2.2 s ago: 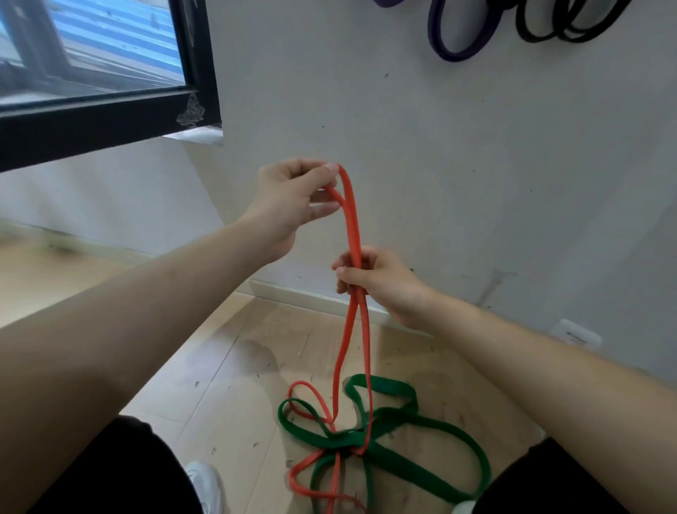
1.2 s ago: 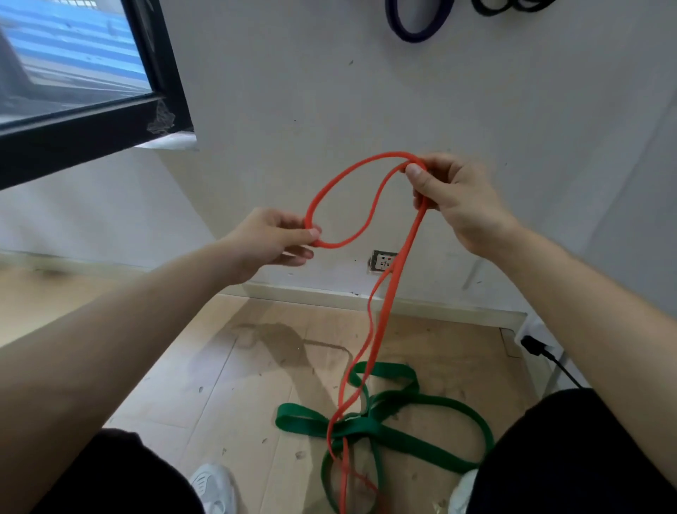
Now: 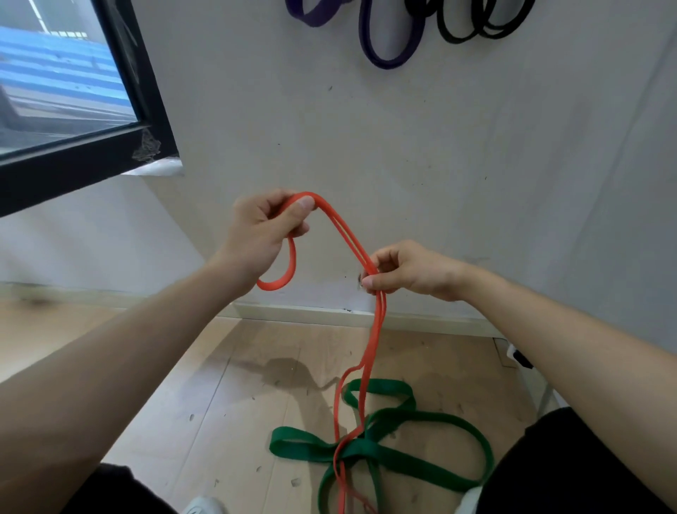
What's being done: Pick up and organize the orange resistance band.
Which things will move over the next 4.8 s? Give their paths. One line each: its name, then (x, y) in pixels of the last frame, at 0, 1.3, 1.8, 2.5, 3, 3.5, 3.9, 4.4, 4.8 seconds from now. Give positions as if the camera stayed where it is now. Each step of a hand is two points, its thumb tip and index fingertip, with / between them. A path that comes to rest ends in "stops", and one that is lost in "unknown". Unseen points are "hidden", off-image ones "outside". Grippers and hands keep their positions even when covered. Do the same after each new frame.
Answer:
orange resistance band: (380, 302) (373, 291) (382, 255) (369, 284) (355, 281) (361, 202) (357, 237) (344, 234) (333, 211)
left hand: (304, 202)/(312, 205) (317, 198)/(319, 195) (284, 203)/(288, 201) (357, 231)/(356, 234) (318, 204)/(321, 210) (313, 255)/(312, 251) (353, 245)/(351, 245) (326, 217)/(329, 222) (292, 223)/(295, 228)
right hand: (366, 284)/(364, 282) (360, 286)/(361, 284) (378, 263)/(375, 260) (360, 232)/(362, 209) (356, 306)/(353, 303) (382, 217)/(381, 212) (353, 247)/(355, 242) (351, 301)/(351, 303) (363, 254)/(363, 253)

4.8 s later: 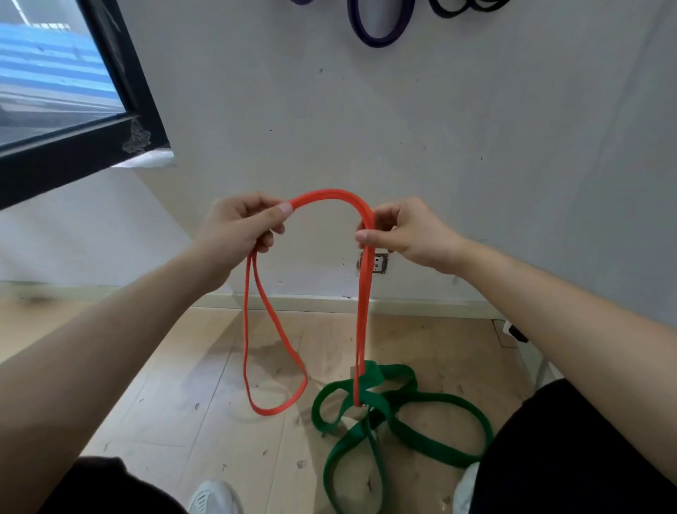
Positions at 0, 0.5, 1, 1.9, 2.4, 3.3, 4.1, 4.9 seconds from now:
orange resistance band: (328, 195) (334, 210) (324, 200) (299, 200) (298, 275) (295, 194) (290, 191) (294, 187)
left hand: (287, 208)/(290, 214) (331, 231)/(332, 230) (326, 206)/(329, 201) (256, 197)/(258, 205) (343, 225)/(339, 226) (274, 184)/(281, 190) (267, 181)/(275, 187) (278, 174)/(288, 181)
right hand: (360, 237)/(359, 237) (352, 230)/(348, 227) (337, 266)/(337, 265) (360, 237)/(357, 230) (339, 240)/(339, 233) (346, 250)/(355, 250) (355, 228)/(350, 241) (340, 245)/(335, 254)

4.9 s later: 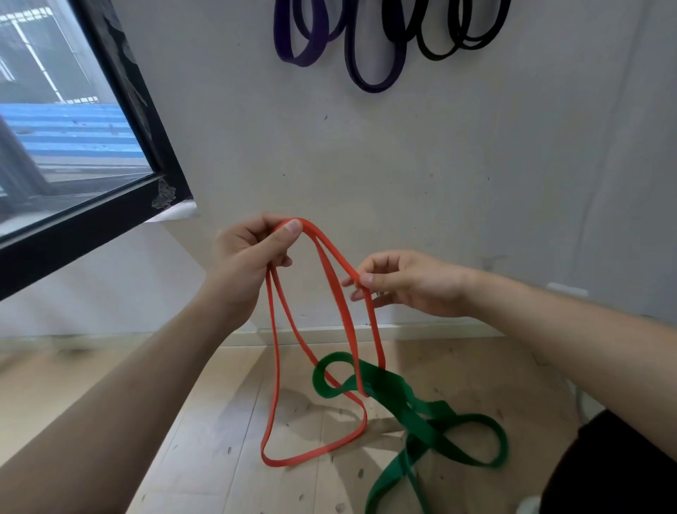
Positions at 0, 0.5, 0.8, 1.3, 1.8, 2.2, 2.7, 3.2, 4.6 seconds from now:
orange resistance band: (312, 231) (296, 230) (297, 240) (301, 245) (319, 329) (289, 363) (289, 350) (281, 374) (277, 380)
green resistance band: (418, 421) (418, 421) (418, 421) (418, 421) (418, 421) (418, 421) (431, 420) (412, 404) (397, 468)
left hand: (297, 222)/(306, 227) (282, 221)/(290, 226) (273, 230)/(280, 236) (281, 240)/(288, 249) (362, 290)/(362, 280) (330, 278)/(332, 272) (300, 258)/(301, 253) (307, 280)/(306, 280) (310, 281)/(309, 282)
right hand: (360, 280)/(356, 289) (349, 279)/(345, 292) (362, 271)/(354, 273) (370, 267)/(363, 271) (363, 288)/(363, 274) (387, 378)/(372, 336) (370, 393)/(378, 379) (384, 334)/(382, 312) (349, 315)/(342, 290)

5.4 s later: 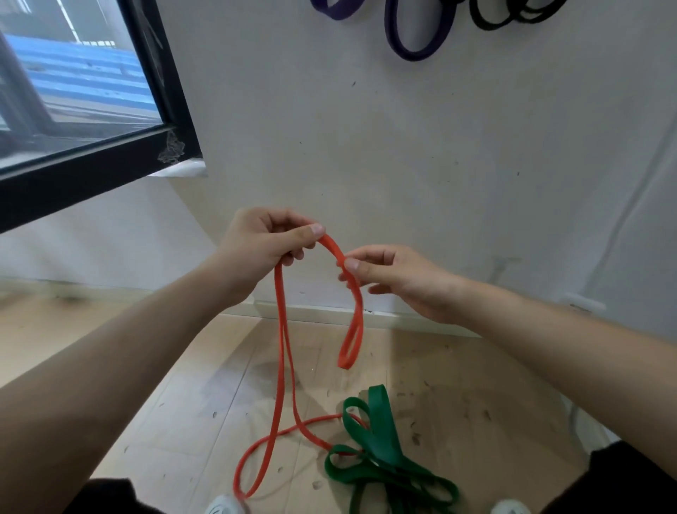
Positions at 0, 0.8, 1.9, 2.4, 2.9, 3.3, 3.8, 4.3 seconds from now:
orange resistance band: (282, 323) (295, 339) (252, 318) (244, 313) (258, 322) (258, 316) (243, 310) (244, 304)
left hand: (320, 229)/(319, 235) (346, 272)/(347, 266) (272, 200)/(272, 203) (263, 207)/(264, 213) (277, 207)/(277, 213) (272, 191)/(274, 199) (254, 195)/(254, 204) (253, 200)/(258, 212)
right hand: (347, 266)/(337, 268) (349, 268)/(338, 263) (364, 269)/(361, 265) (393, 226)/(387, 221) (349, 291)/(349, 266) (340, 309)/(340, 304) (389, 244)/(392, 229) (414, 213)/(397, 213)

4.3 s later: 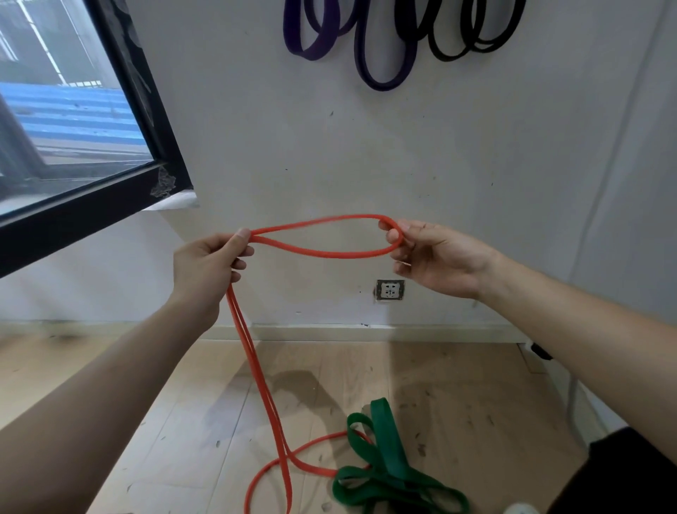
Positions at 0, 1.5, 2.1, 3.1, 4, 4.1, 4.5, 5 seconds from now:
orange resistance band: (241, 329) (353, 294) (332, 219) (357, 224) (356, 222) (355, 216) (355, 324) (368, 289)
left hand: (244, 229)/(249, 240) (353, 327)/(352, 326) (315, 219)/(326, 223) (343, 286)/(342, 280) (358, 239)/(351, 220) (354, 256)/(351, 237) (356, 258)/(350, 242) (409, 299)/(400, 279)
right hand: (395, 230)/(379, 231) (426, 176)/(417, 181) (447, 288)/(442, 296) (384, 195)/(385, 198) (364, 226)/(362, 222) (363, 222)/(360, 216) (365, 246)/(350, 229) (393, 210)/(383, 199)

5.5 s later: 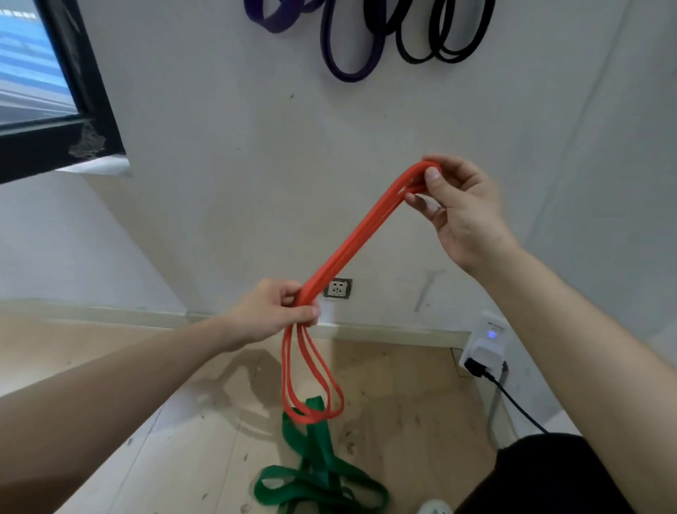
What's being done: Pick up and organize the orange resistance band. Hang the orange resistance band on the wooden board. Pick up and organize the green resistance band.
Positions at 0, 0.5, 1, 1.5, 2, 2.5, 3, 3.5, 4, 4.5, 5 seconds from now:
orange resistance band: (323, 279) (294, 265) (304, 263) (322, 218) (355, 171) outside outside outside outside outside hidden
left hand: (315, 315)/(316, 312) (303, 277)/(302, 277) (307, 279)/(304, 270) (290, 271)/(293, 264) (318, 177)/(321, 176) outside outside outside outside (384, 177)/(383, 171) (303, 423)/(309, 413)
right hand: (426, 175)/(421, 166) (394, 268)/(374, 251) (306, 281)/(313, 279) (358, 220)/(359, 230) (380, 232)/(376, 214) (520, 16)/outside outside outside outside (465, 163)/(461, 157) (367, 409)/(362, 400)

